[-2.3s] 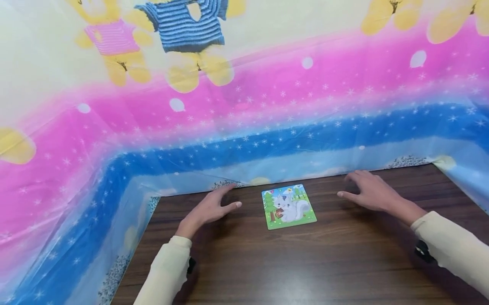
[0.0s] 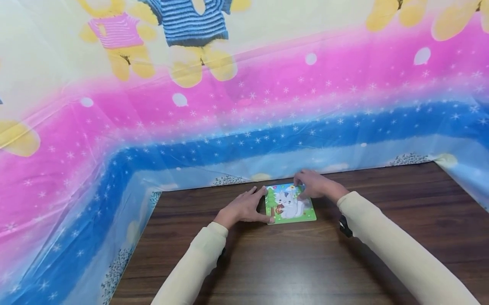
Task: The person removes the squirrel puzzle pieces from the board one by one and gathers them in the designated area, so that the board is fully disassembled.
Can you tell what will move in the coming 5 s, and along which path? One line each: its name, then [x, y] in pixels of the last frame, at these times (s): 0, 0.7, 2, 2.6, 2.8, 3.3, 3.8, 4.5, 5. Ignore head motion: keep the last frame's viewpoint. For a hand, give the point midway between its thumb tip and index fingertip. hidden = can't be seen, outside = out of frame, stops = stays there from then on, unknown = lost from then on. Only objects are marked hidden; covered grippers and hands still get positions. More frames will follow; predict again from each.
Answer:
green and blue corner puzzle piece: [299, 191] [299, 190] [299, 188] [315, 182] [330, 184] [357, 185] stops
right hand: [289, 190] [288, 189] [291, 182] [306, 174] [320, 176] [344, 178] [348, 180] [333, 176] [290, 186]

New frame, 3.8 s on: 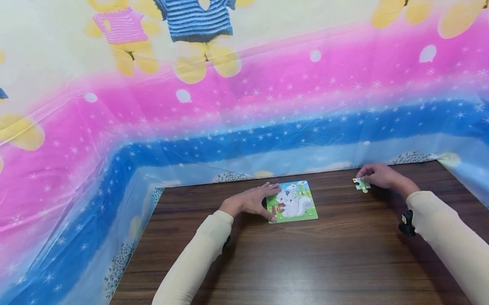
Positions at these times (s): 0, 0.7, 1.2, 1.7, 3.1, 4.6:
right hand: [350, 178] [336, 174] [292, 183] [277, 191] [281, 188] [286, 180]

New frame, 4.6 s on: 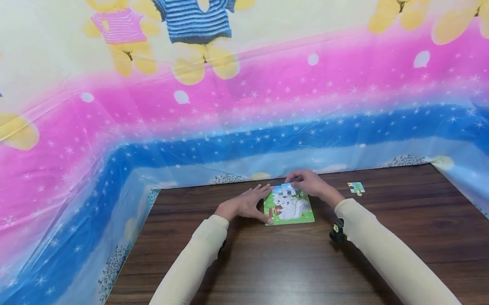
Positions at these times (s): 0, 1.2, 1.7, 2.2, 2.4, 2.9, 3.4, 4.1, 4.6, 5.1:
blue sky edge puzzle piece: [288, 189] [337, 186] stops
right hand: [283, 181] [331, 181] [331, 182] [332, 182] [332, 182] [331, 180] [308, 175] [271, 191] [267, 193] [267, 193]

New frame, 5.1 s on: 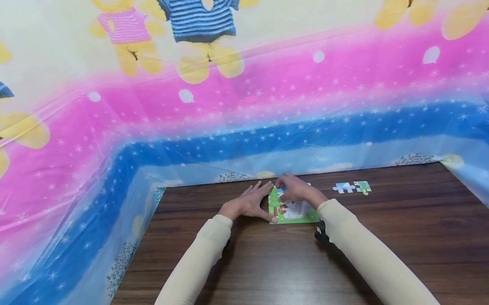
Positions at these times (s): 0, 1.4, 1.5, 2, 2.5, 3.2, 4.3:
green tree corner puzzle piece: [276, 192] [275, 191] [275, 191] [277, 191] [286, 188] [323, 189] [323, 189]
right hand: [271, 192] [274, 189] [274, 189] [273, 190] [281, 185] [315, 186] [321, 181]

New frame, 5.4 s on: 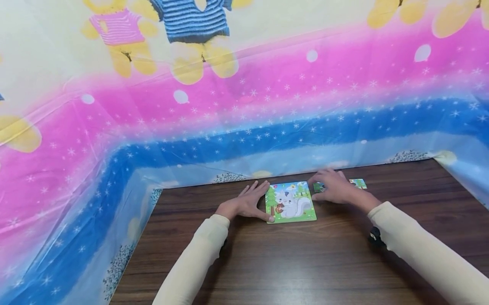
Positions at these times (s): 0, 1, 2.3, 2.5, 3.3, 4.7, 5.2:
white and green squirrel tail puzzle piece: [303, 200] [302, 201] [303, 199] [303, 199] [338, 191] hidden [365, 202]
right hand: [301, 189] [292, 198] [293, 197] [293, 197] [331, 190] [313, 195] [285, 196]

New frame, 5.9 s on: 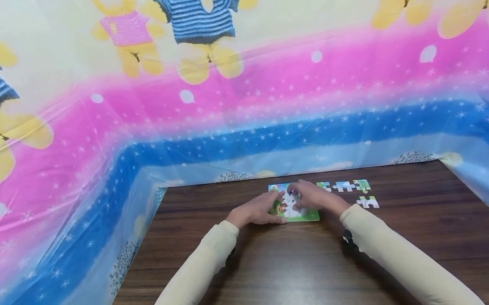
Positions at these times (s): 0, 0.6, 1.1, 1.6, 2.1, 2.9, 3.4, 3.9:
white squirrel face puzzle piece: [290, 201] [290, 200] [290, 199] [292, 199] [325, 203] [347, 202] [346, 202] hidden
left hand: [277, 208] [279, 204] [279, 206] [279, 206] [279, 204] [279, 203] [278, 202] [269, 198]
right hand: [283, 198] [283, 196] [285, 195] [286, 194] [315, 198] [337, 198] [332, 193] [308, 197]

